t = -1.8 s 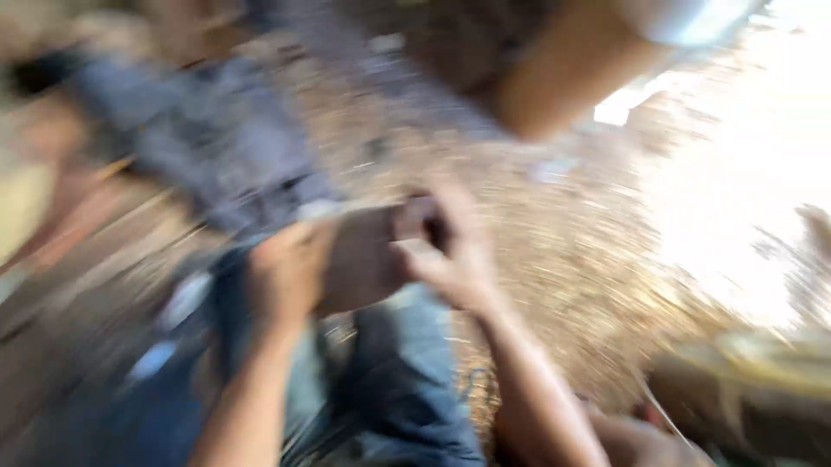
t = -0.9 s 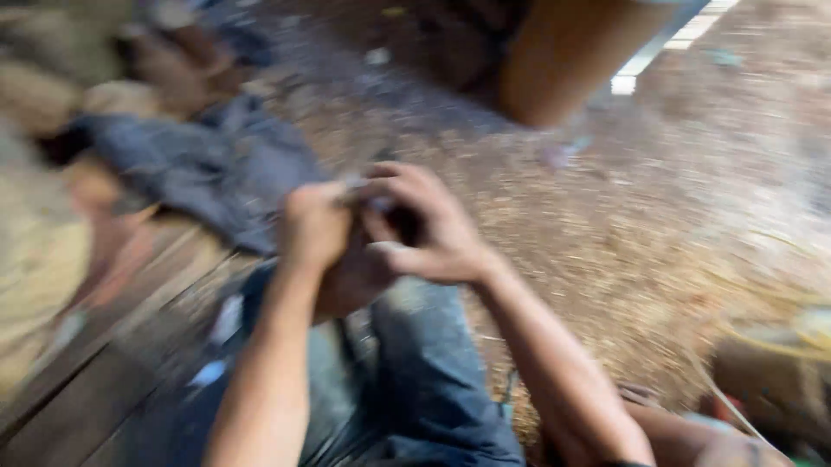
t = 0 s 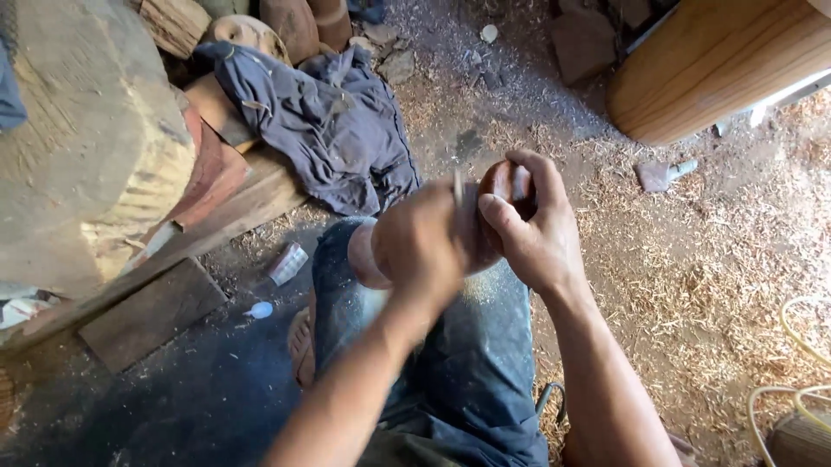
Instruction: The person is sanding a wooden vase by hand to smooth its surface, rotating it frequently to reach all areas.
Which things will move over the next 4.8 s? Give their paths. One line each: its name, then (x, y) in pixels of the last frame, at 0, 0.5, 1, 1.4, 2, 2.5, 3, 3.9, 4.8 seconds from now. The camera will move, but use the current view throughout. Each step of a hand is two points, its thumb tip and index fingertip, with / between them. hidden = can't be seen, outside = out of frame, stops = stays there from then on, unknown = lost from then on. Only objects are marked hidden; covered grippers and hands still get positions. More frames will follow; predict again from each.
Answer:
wooden vase: (447, 233) (442, 243) (439, 243) (436, 240) (437, 244) (435, 241) (436, 247) (428, 245) (435, 254)
piece of sandpaper: (461, 205) (459, 251) (454, 201) (464, 206) (466, 238) (440, 223) (418, 210) hidden (465, 182)
left hand: (475, 200)/(460, 218) (460, 240)/(449, 250) (458, 196)/(456, 207) (466, 201)/(456, 221) (479, 221)/(473, 229) (439, 222)/(433, 219) (429, 212)/(420, 233) (471, 230)/(463, 223) (477, 196)/(469, 210)
right hand: (482, 199)/(510, 145) (485, 225)/(508, 163) (480, 216)/(509, 161) (483, 210)/(508, 158) (485, 226)/(508, 169) (488, 212)/(505, 160) (486, 245)/(499, 176) (479, 199)/(494, 163) (480, 209)/(493, 165)

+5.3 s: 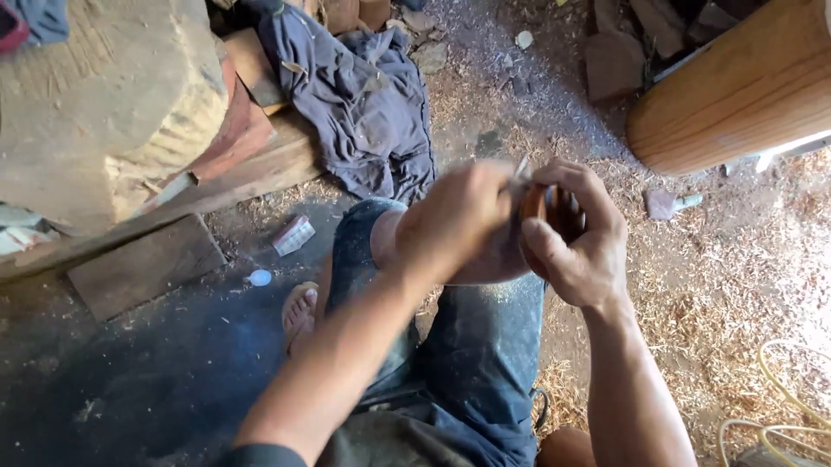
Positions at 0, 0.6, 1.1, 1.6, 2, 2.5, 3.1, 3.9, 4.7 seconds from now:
piece of sandpaper: (518, 182) (498, 244) (516, 176) (523, 188) (525, 179) (499, 260) (470, 186) (528, 205) (522, 189)
left hand: (515, 196)/(508, 190) (512, 217)/(499, 224) (514, 190)/(498, 201) (520, 203)/(512, 208) (520, 193)/(504, 203) (490, 233)/(483, 235) (479, 195)/(475, 202) (521, 219)/(516, 227) (520, 195)/(502, 212)
right hand: (524, 216)/(540, 163) (530, 199)/(548, 162) (531, 228)/(544, 170) (537, 235)/(552, 180) (544, 208)/(563, 170) (534, 201)/(555, 160) (525, 254)/(544, 191) (538, 242)/(558, 200) (535, 229)/(551, 188)

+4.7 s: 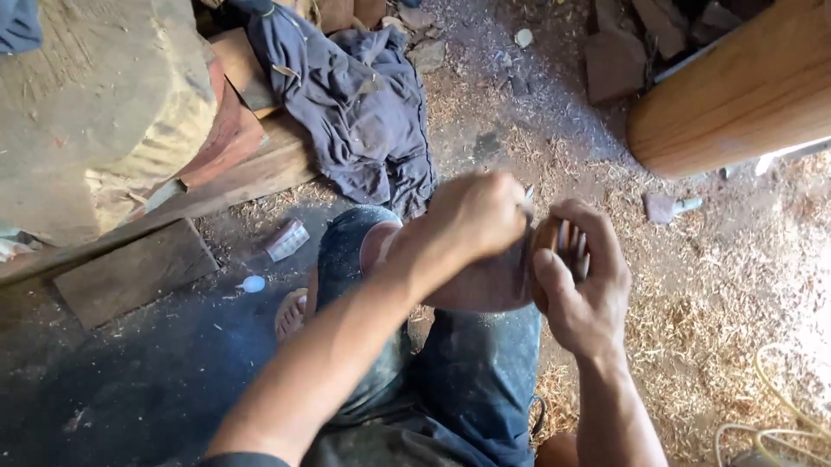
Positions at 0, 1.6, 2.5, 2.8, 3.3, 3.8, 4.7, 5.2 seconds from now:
wooden vase: (470, 265) (471, 256) (462, 278) (468, 283) (464, 272) (466, 269) (466, 266) (465, 260)
piece of sandpaper: (526, 202) (526, 213) (541, 280) (526, 251) (504, 207) (541, 208) (531, 198) (525, 202)
left hand: (524, 208)/(505, 225) (514, 223)/(508, 236) (538, 287)/(534, 290) (500, 277)/(492, 276) (510, 213)/(498, 245) (536, 224)/(527, 236) (523, 215)/(518, 222) (518, 218)/(515, 223)
right hand: (540, 249)/(557, 204) (565, 210)/(567, 189) (568, 319)/(575, 265) (565, 305)/(589, 248) (533, 312)/(569, 237) (527, 282)/(568, 219) (532, 271)/(560, 198) (530, 246)/(553, 188)

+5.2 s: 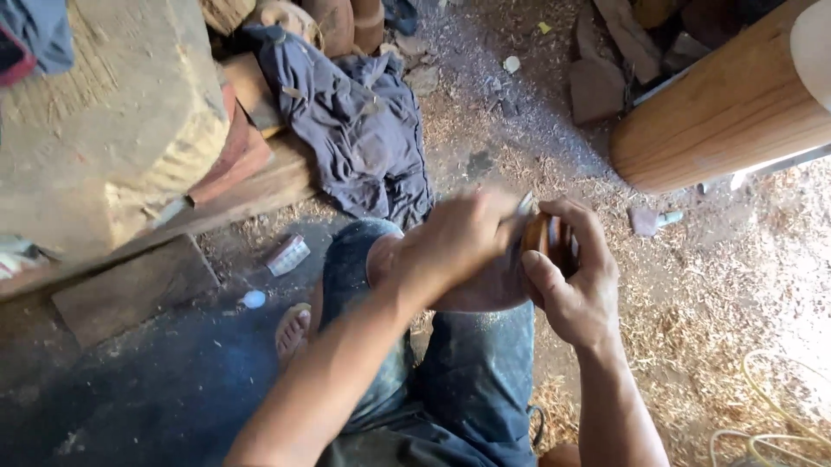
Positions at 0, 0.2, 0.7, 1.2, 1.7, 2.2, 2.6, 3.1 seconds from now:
piece of sandpaper: (522, 211) (494, 290) (516, 245) (523, 212) (516, 222) (507, 259) (505, 254) (501, 294)
left hand: (515, 226)/(512, 231) (514, 261)/(498, 269) (518, 246)/(510, 256) (511, 225)/(507, 235) (513, 235)/(503, 231) (519, 254)/(506, 260) (517, 256)/(515, 236) (515, 270)/(515, 240)
right hand: (528, 250)/(547, 198) (527, 249)/(545, 198) (536, 272)/(560, 218) (522, 271)/(547, 207) (524, 276)/(545, 210) (535, 230)/(554, 195) (531, 250)/(549, 201) (536, 236)/(544, 200)

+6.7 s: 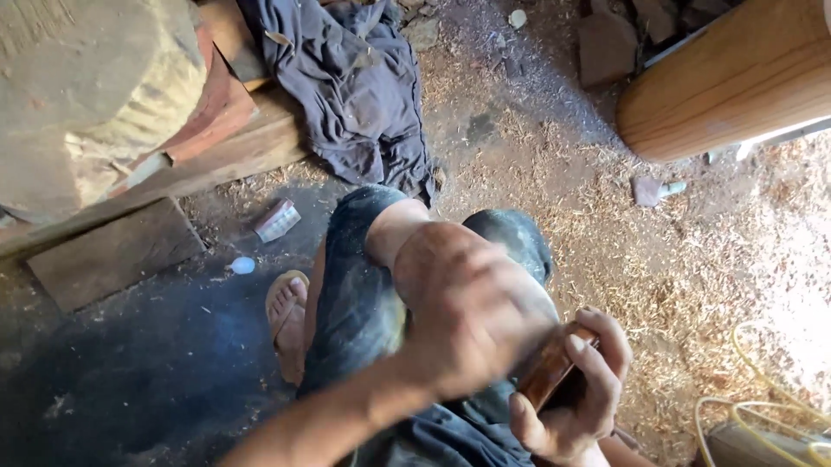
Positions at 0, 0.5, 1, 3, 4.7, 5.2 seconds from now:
wooden vase: (474, 296) (490, 298) (484, 289) (485, 279) (509, 251) (776, 230)
piece of sandpaper: hidden (456, 251) (477, 286) hidden (438, 114) outside
left hand: (502, 283)/(511, 303) (470, 267)/(462, 255) (489, 281)/(471, 286) (511, 250)/(510, 253) (446, 143)/(451, 154) outside
right hand: (518, 402)/(577, 348) (527, 400)/(584, 347) (529, 384)/(587, 330) (563, 360)/(580, 295) (575, 330)/(589, 305) outside

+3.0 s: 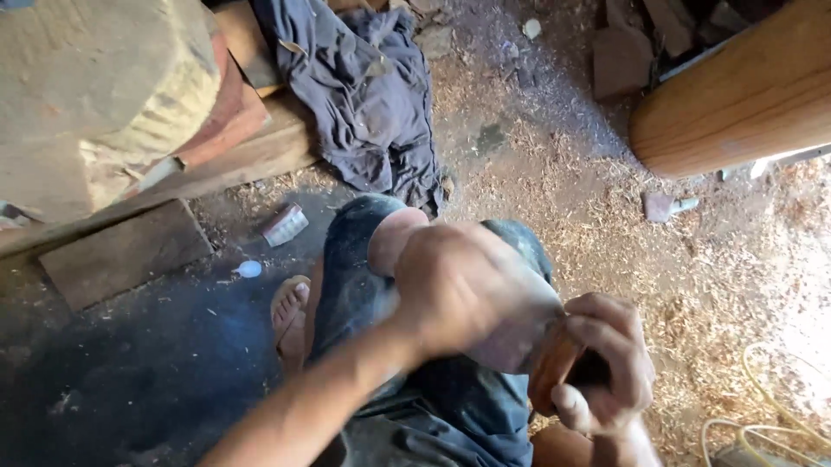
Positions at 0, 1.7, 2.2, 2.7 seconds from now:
wooden vase: (483, 301) (509, 267) (783, 247) (759, 329)
piece of sandpaper: hidden (433, 141) outside (571, 273)
left hand: (510, 271)/(509, 274) (441, 170)/(447, 179) outside (566, 269)/(565, 273)
right hand: (562, 387)/(579, 319) (576, 350)/(591, 324) outside (825, 396)/outside

